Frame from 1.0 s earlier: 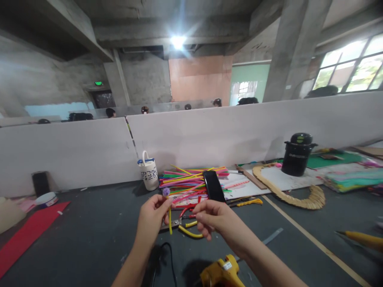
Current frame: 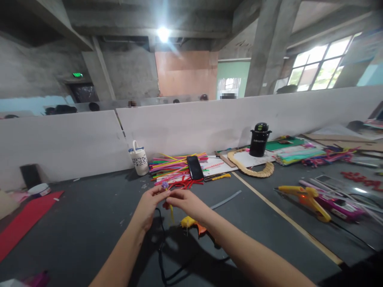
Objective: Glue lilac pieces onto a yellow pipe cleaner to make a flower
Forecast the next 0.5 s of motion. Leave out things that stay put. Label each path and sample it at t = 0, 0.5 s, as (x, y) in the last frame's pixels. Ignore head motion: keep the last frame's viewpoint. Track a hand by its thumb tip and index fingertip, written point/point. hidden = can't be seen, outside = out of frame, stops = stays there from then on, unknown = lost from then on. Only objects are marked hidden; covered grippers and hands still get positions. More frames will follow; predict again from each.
right hand: (163, 199)/(162, 195) (168, 215)/(173, 228)

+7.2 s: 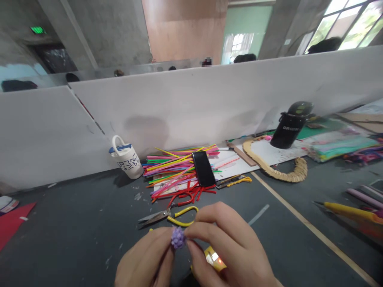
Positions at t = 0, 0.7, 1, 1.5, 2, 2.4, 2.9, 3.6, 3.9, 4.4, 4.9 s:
lilac flower with yellow pipe cleaner stem: (178, 238) (165, 220) (165, 216) (165, 219) (164, 222) (164, 223) (164, 223) (164, 223) (164, 222) (164, 224) (167, 229)
right hand: (195, 237)/(185, 239) (167, 237)/(168, 233) (164, 234)/(174, 236) (169, 238)/(175, 240) (166, 239)/(174, 243) (162, 241)/(174, 245) (162, 242)/(172, 246) (162, 246)/(171, 247) (165, 243)/(172, 244) (170, 238)/(171, 236) (172, 234)/(172, 240)

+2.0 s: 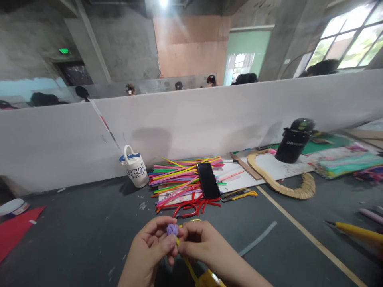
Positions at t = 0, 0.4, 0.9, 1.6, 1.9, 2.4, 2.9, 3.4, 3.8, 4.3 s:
lilac flower with yellow pipe cleaner stem: (172, 231) (173, 232) (172, 232) (173, 233) (172, 232) (172, 233) (175, 239) (177, 242) (178, 244) (176, 236)
left hand: (180, 233)/(175, 223) (180, 232)/(175, 224) (182, 233)/(175, 224) (179, 235)/(175, 225) (180, 233)/(175, 224) (180, 240)/(175, 228) (183, 247)/(179, 233) (182, 247)/(179, 238) (183, 250)/(181, 242) (177, 238)/(173, 226)
right hand: (174, 248)/(181, 254) (172, 249)/(181, 256) (171, 251)/(180, 257) (171, 254)/(179, 257) (174, 252)/(180, 255) (177, 249)/(178, 247) (180, 245)/(179, 251) (179, 250)/(182, 260) (181, 253)/(187, 262) (180, 249)/(182, 255)

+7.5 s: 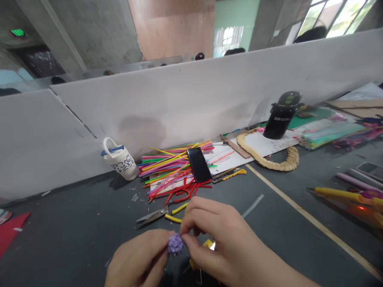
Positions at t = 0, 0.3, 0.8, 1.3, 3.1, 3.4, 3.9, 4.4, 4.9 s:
right hand: (187, 234)/(184, 247) (189, 235)/(187, 247) (186, 232)/(181, 242) (185, 235)/(180, 244) (187, 238)/(180, 248) (191, 242)/(189, 253) (188, 239)/(191, 252) (187, 239)/(190, 254) (188, 232)/(183, 243)

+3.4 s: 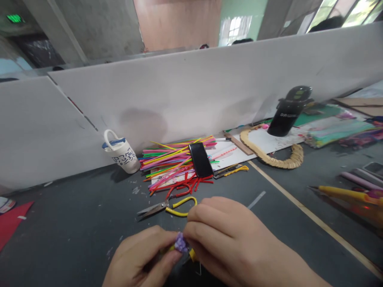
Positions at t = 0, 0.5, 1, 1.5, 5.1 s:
lilac flower with yellow pipe cleaner stem: (181, 243) (182, 240) (181, 238) (176, 232) (174, 234)
left hand: (177, 249)/(183, 249) (178, 247)/(183, 244) (174, 246)/(184, 237) (176, 242)/(179, 228) (164, 250)/(176, 241)
right hand: (193, 236)/(192, 246) (191, 232)/(194, 245) (190, 232)/(192, 247) (190, 226)/(186, 236) (194, 232)/(184, 243)

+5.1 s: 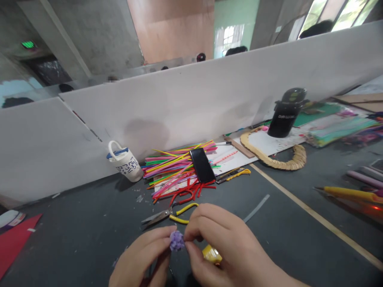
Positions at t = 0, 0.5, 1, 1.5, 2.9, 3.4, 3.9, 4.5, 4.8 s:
lilac flower with yellow pipe cleaner stem: (177, 241) (176, 245) (179, 248) (178, 245) (176, 229) (174, 232) (175, 216) (166, 237) (167, 246)
right hand: (195, 238)/(185, 249) (191, 242)/(181, 251) (191, 246)/(186, 258) (188, 246)/(188, 257) (172, 236)/(173, 230) (181, 236)/(176, 228) (178, 214)/(177, 212) (167, 239)/(159, 233) (171, 245)/(154, 239)

